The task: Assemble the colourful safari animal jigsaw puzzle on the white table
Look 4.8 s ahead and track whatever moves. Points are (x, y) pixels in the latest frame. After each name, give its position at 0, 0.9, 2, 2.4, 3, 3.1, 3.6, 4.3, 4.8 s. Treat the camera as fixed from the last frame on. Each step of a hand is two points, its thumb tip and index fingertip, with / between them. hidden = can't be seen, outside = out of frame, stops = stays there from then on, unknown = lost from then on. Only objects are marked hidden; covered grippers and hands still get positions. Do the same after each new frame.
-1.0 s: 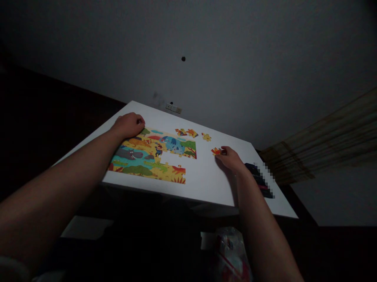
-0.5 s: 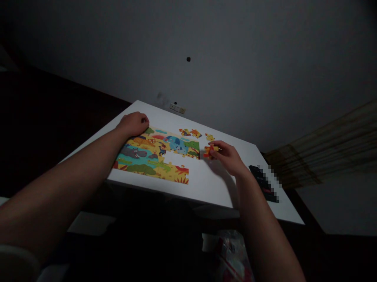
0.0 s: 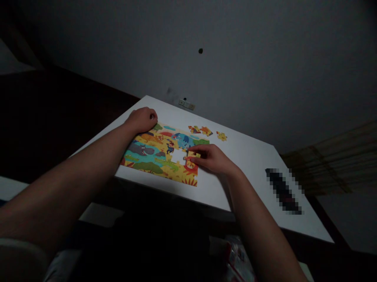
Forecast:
orange and yellow corner puzzle piece: (206, 131) (206, 131) (204, 131) (204, 145) (205, 175) (206, 175) (204, 179) stops
right hand: (192, 159)/(187, 151) (194, 160)/(191, 152) (206, 134)/(210, 128) unknown

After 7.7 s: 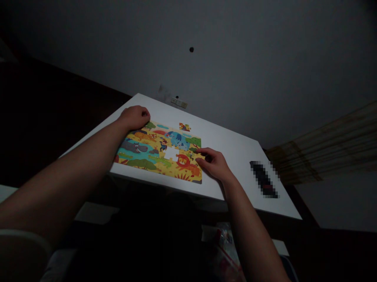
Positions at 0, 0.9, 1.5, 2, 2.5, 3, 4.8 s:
yellow puzzle piece: (197, 156) (199, 161) (183, 155) (169, 150) (171, 153) (170, 153) (171, 155)
right hand: (199, 160)/(196, 152) (198, 166)/(198, 161) unknown

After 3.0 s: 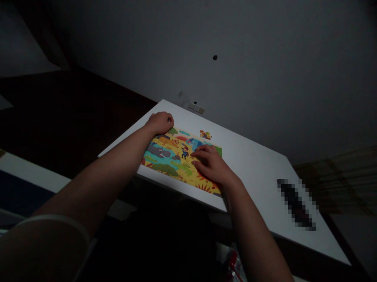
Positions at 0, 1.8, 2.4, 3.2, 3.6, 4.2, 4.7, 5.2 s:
multicoloured patterned puzzle piece: (206, 135) hidden hidden (218, 169) (224, 166) (225, 168) (232, 166) (219, 166)

